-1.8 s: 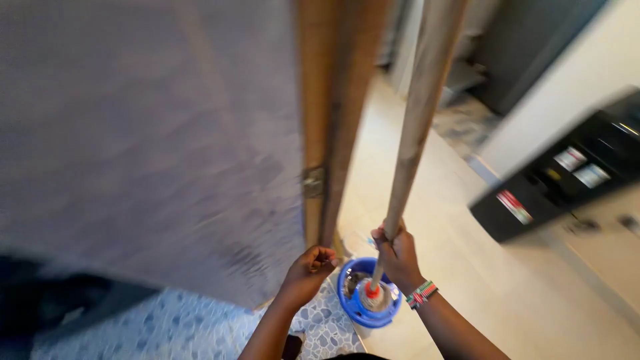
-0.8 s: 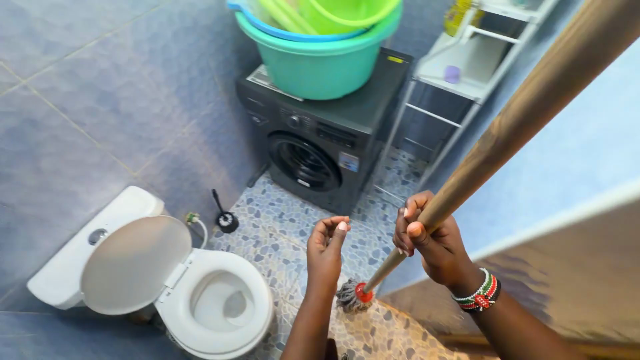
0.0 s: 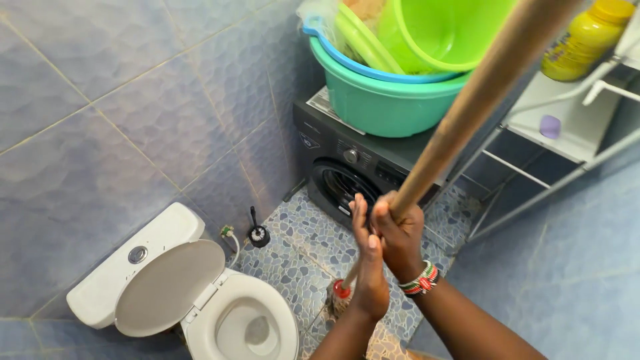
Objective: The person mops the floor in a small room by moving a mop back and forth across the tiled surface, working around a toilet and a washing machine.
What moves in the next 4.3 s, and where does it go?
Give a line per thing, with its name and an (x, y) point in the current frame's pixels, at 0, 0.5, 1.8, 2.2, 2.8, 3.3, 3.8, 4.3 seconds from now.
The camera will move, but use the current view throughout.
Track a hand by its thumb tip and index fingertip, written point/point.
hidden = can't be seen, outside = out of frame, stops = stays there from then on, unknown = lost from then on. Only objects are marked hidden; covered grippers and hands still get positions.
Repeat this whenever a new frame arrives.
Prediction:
wooden-handled string mop: (420, 180) (353, 111) (300, 164) (293, 169) (274, 149) (274, 130) (279, 111) (272, 89)
left hand: (368, 240)/(359, 203) (331, 118)/(319, 106) (307, 177)/(304, 183) (302, 187)/(296, 199) (290, 160)/(284, 168) (294, 148)/(295, 149) (295, 133)/(298, 136) (290, 120)/(285, 125)
right hand: (378, 203)/(377, 213) (341, 121)/(352, 95) (320, 115)/(329, 133) (310, 103)/(325, 117) (241, 124)/(264, 123) (250, 82)/(270, 90) (249, 62)/(268, 64) (246, 28)/(263, 36)

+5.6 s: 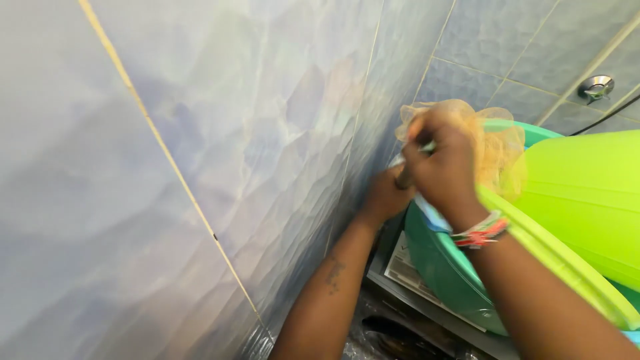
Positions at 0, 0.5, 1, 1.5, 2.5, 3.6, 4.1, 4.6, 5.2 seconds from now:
wooden-handled string mop: (404, 180) (393, 204) (403, 201) (416, 189) (403, 205) (415, 292) outside outside outside
left hand: (418, 182)/(418, 175) (409, 202)/(407, 204) (419, 205)/(397, 230) (436, 192)/(409, 218) (404, 212)/(409, 203) (414, 288)/(390, 312) outside outside outside
right hand: (403, 143)/(408, 136) (399, 167)/(412, 175) (418, 138)/(431, 143) (447, 88)/(450, 117) (385, 191)/(402, 210) (451, 236)/(454, 262) outside outside outside

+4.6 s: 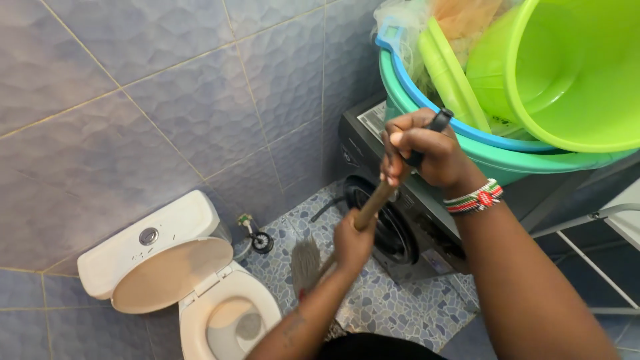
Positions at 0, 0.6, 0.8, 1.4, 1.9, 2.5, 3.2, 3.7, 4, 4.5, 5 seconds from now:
wooden-handled string mop: (368, 211) (344, 197) (361, 197) (426, 259) (438, 264) (382, 280) outside outside outside outside outside
left hand: (375, 217)/(366, 224) (357, 188)/(347, 199) (373, 194)/(359, 200) (440, 277)/(437, 279) (442, 277)/(441, 276) (375, 266)/(367, 266) outside outside outside outside outside
right hand: (398, 138)/(415, 154) (342, 200)/(368, 202) (376, 190)/(382, 207) (445, 220)/(456, 248) (479, 219)/(474, 241) (431, 310)/(432, 327) outside outside outside outside outside

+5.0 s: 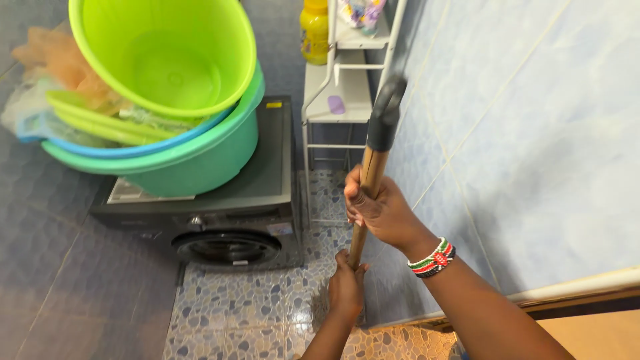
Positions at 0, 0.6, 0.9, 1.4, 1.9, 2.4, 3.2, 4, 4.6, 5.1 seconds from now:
wooden-handled string mop: (359, 235) (429, 103) (415, 82) (347, 176) (366, 191) (360, 188) (349, 178) (336, 183) (336, 186) (343, 188)
left hand: (364, 264)/(348, 257) (399, 157)/(378, 149) (394, 117)/(374, 109) (359, 178)/(360, 172) (378, 195)/(367, 200) (370, 197)/(361, 203) (364, 183)/(348, 184) (342, 180)/(338, 185) (343, 185)/(339, 192) (355, 196)/(351, 201)
right hand: (349, 192)/(351, 195) outside outside (345, 173)/(349, 161) (388, 176)/(377, 182) (384, 185)/(375, 188) (367, 179)/(365, 187) (334, 202)/(335, 204) (330, 212)/(330, 214) (350, 186)/(349, 196)

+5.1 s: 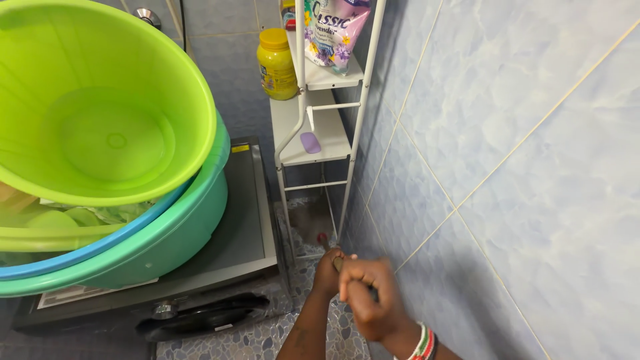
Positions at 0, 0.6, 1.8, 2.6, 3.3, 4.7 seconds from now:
wooden-handled string mop: (338, 263) (346, 233) outside outside outside (403, 328)
left hand: (350, 258)/(346, 263) (344, 222)/(337, 229) (462, 288)/(425, 286) (429, 350)/(418, 318) outside (414, 306)/(411, 311)
right hand: (353, 284)/(354, 298) (397, 247)/(402, 220) unknown

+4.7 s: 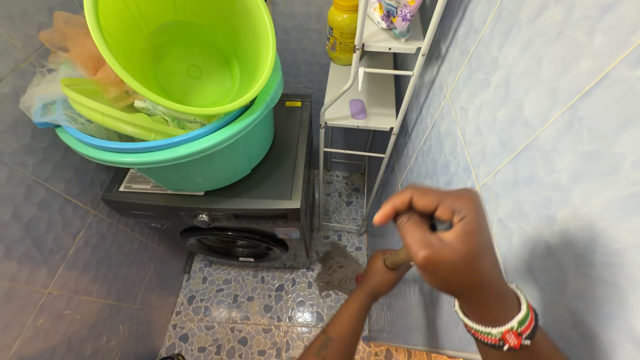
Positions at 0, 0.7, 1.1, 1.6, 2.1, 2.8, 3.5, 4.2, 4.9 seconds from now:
wooden-handled string mop: (393, 260) (360, 252) (400, 245) (344, 266) (252, 304) (220, 343) outside outside outside
left hand: (412, 262)/(408, 268) (391, 239)/(390, 245) (399, 247)/(396, 253) (355, 275)/(349, 278) (268, 288)/(262, 298) (236, 312)/(232, 327) outside outside (94, 338)/(74, 346)
right hand: (405, 218)/(385, 228) (391, 243)/(374, 250) (441, 206)/(421, 210) (367, 201)/(360, 214) (243, 304)/(241, 319) (241, 331)/(234, 347) outside (24, 322)/(24, 351) (72, 267)/(100, 270)

